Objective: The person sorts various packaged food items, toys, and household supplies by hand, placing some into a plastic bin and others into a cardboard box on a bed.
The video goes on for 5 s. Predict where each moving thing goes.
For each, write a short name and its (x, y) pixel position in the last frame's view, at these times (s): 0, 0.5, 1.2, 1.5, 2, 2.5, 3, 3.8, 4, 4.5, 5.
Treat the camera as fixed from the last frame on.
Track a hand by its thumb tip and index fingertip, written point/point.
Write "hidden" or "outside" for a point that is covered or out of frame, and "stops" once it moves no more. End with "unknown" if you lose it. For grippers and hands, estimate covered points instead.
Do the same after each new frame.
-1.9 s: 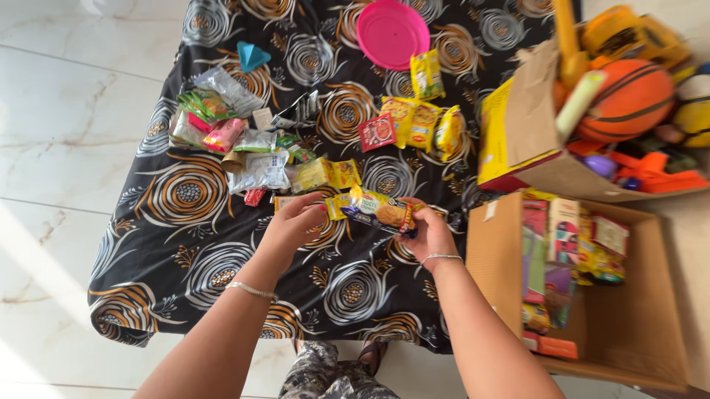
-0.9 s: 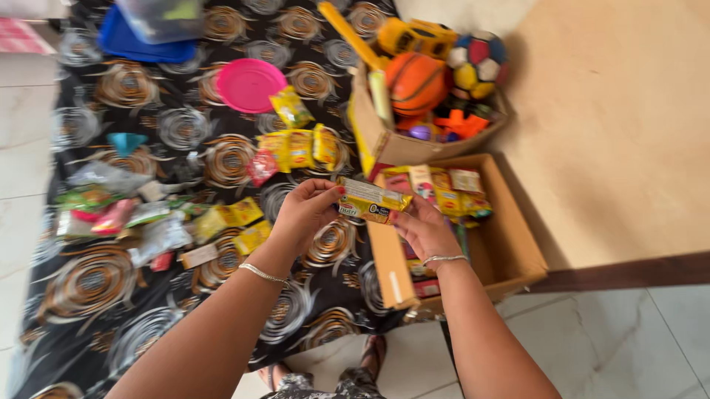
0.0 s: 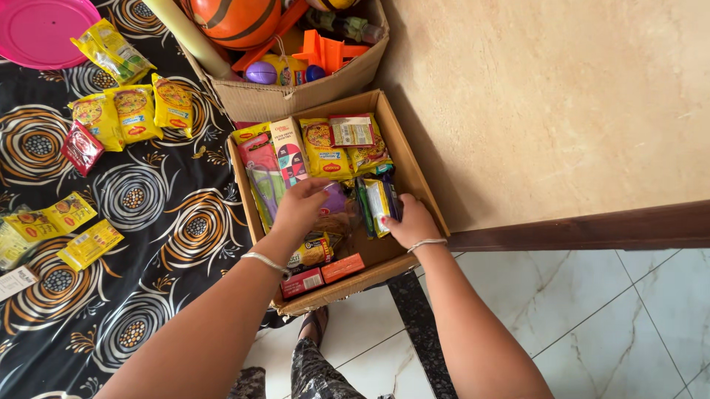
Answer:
yellow and blue biscuit packs: (378, 205) (373, 211) (384, 223) stops
yellow seasoning sachets with blue patch: (90, 245) (90, 245) (90, 245) (90, 245) (90, 245) (86, 255) (1, 247) outside outside outside outside
left hand: (329, 192)/(330, 180) (315, 202)/(319, 193) (241, 207)/(248, 190) (58, 271)/(71, 246) outside outside outside outside outside outside outside
right hand: (383, 219)/(396, 200) (381, 221)/(393, 199) (352, 206)/(356, 196) (201, 229)/(205, 216) (41, 281)/(40, 262) (88, 264)/(63, 242) outside outside outside outside outside

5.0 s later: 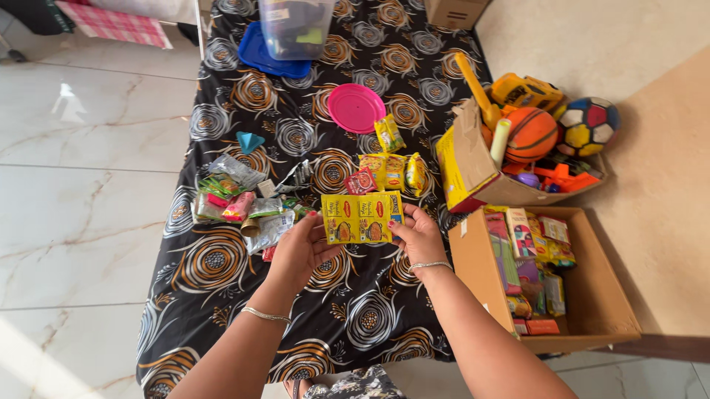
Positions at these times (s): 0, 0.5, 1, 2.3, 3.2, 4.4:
yellow seasoning sachets with blue patch: (362, 218) (440, 233) (551, 280) hidden hidden hidden
yellow Maggi twin sachet strip: (323, 214) (323, 214) (323, 214) (323, 214) (323, 214) (322, 189)
left hand: (311, 216)/(328, 218) (430, 237)/(427, 233) (513, 252)/(512, 253) (433, 233)/(431, 228) (282, 199)/(285, 196) (299, 187)/(304, 187)
right hand: (392, 223)/(395, 206) (457, 248)/(453, 229) (565, 290)/(563, 284) (508, 236)/(503, 232) (342, 209)/(347, 206) (338, 178)/(331, 176)

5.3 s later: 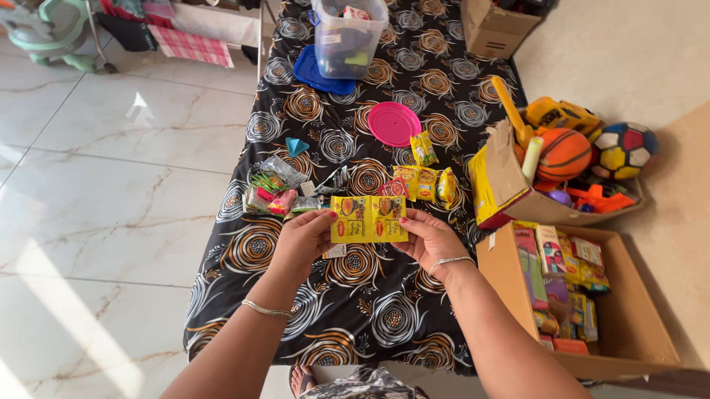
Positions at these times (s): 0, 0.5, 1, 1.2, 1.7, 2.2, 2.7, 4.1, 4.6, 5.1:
yellow Maggi twin sachet strip: (368, 218) (417, 231) (554, 258) (581, 274) (560, 285) (556, 296) stops
blue Surf Excel detergent packet: (297, 224) (297, 224) (297, 224) (297, 224) (297, 224) (297, 224) (297, 224) (304, 214) (300, 193) (307, 210)
left hand: (329, 213)/(335, 213) (382, 228)/(387, 225) (532, 259)/(532, 252) (559, 273)/(555, 268) (548, 282)/(542, 277) (520, 258)/(516, 251) (352, 246)/(351, 239) (246, 208)/(248, 205) (260, 187)/(281, 201) (277, 222)/(274, 206)
right hand: (405, 218)/(397, 210) (462, 244)/(454, 231) (610, 276)/(603, 262) (638, 290)/(629, 278) (599, 300)/(593, 290) (578, 273)/(571, 266) (444, 244)/(438, 238) (316, 210)/(321, 211) (326, 190)/(326, 183) (346, 204)/(344, 194)

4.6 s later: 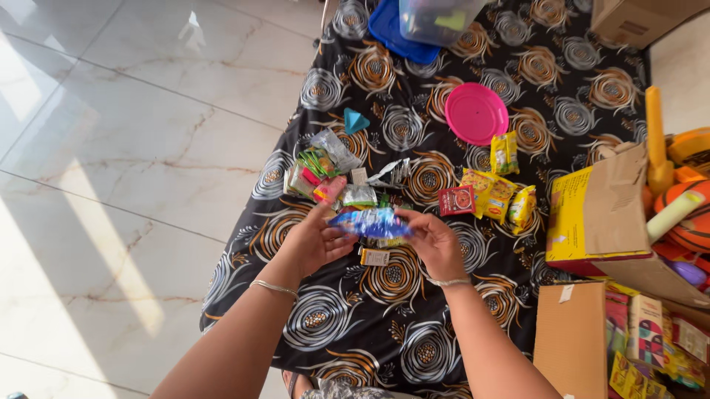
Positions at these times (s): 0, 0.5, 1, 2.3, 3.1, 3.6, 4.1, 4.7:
blue Surf Excel detergent packet: (372, 224) (386, 259) (396, 288) (7, 265) (127, 87) outside outside outside
left hand: (324, 206)/(345, 223) (350, 282)/(345, 252) (339, 315)/(348, 283) outside outside outside outside outside
right hand: (409, 235)/(411, 227) (444, 279)/(439, 256) (455, 343)/(454, 304) outside (94, 90)/(104, 51) outside outside outside

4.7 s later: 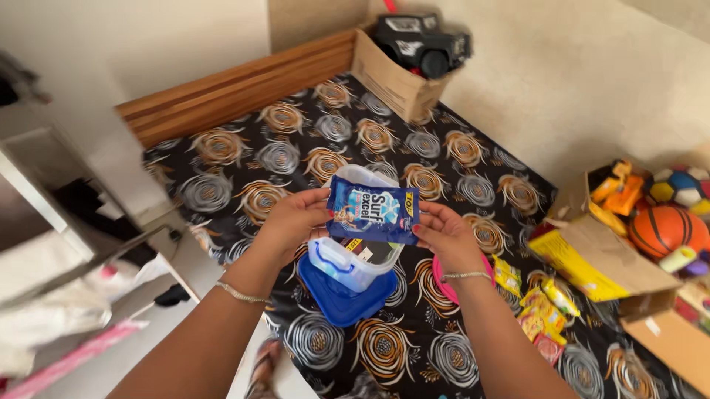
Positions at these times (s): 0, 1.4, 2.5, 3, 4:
white Dove sachet strip: outside outside outside outside (566, 358)
left hand: (328, 213)/(334, 192) (425, 204)/(435, 204) (534, 346)/(535, 346) (534, 300)/(536, 300) (546, 337)/(565, 338)
right hand: (418, 227)/(419, 204) (476, 244)/(479, 238) outside outside (600, 355)/(596, 350)

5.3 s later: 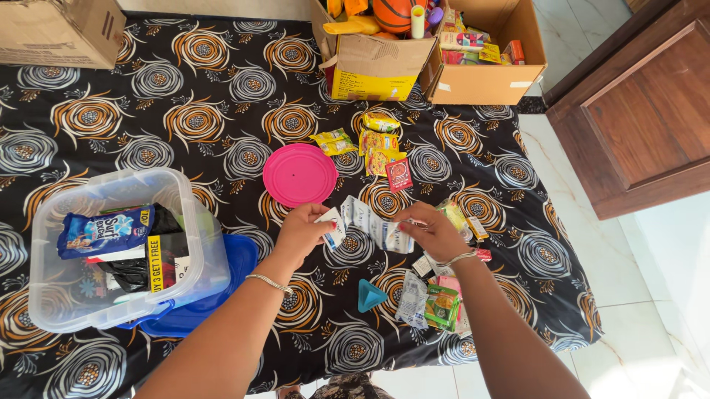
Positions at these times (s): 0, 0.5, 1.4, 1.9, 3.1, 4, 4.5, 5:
white Dove sachet strip: (365, 223) (367, 225) (347, 217) (349, 204) (334, 205) (331, 200) (331, 202) (252, 213)
left hand: (333, 226)/(329, 211) (356, 216)/(360, 208) (302, 198)/(306, 196) (294, 202)/(293, 195) (321, 203)/(328, 197) (305, 197)/(317, 192) (285, 221)/(277, 211) (205, 261)/(202, 251)
right hand: (401, 227)/(395, 224) (376, 219)/(371, 213) (392, 247)/(398, 229) (415, 217)/(416, 202) (366, 204)/(371, 195) (375, 208)/(344, 206) (370, 202)/(372, 192) (241, 237)/(240, 222)

